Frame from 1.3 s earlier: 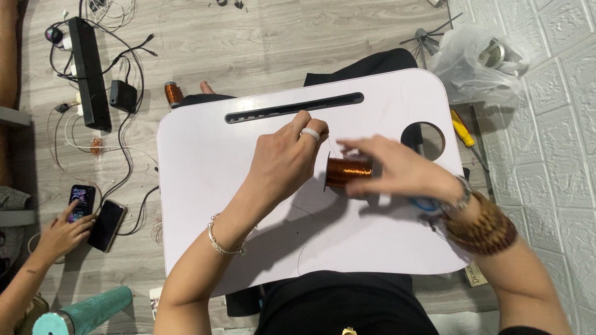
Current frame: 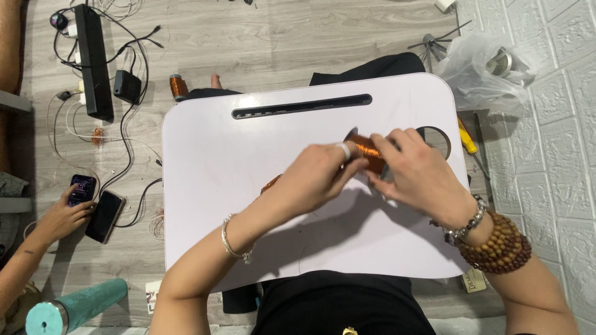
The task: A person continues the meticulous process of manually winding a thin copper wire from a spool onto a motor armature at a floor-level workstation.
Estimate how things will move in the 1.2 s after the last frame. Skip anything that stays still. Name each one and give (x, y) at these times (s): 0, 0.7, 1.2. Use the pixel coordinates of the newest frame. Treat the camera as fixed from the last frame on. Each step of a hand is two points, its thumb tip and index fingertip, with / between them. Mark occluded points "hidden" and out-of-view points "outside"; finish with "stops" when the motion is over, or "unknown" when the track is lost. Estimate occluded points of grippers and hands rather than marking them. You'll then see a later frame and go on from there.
spool of copper wire: (367, 154) (366, 189) (378, 140)
copper-wound motor armature: (274, 186) (288, 164) (298, 150)
left hand: (362, 164)/(357, 164) (335, 154)/(332, 159) (335, 163)/(342, 149)
right hand: (368, 176)/(374, 139) (376, 208)/(368, 175) (371, 153)/(388, 125)

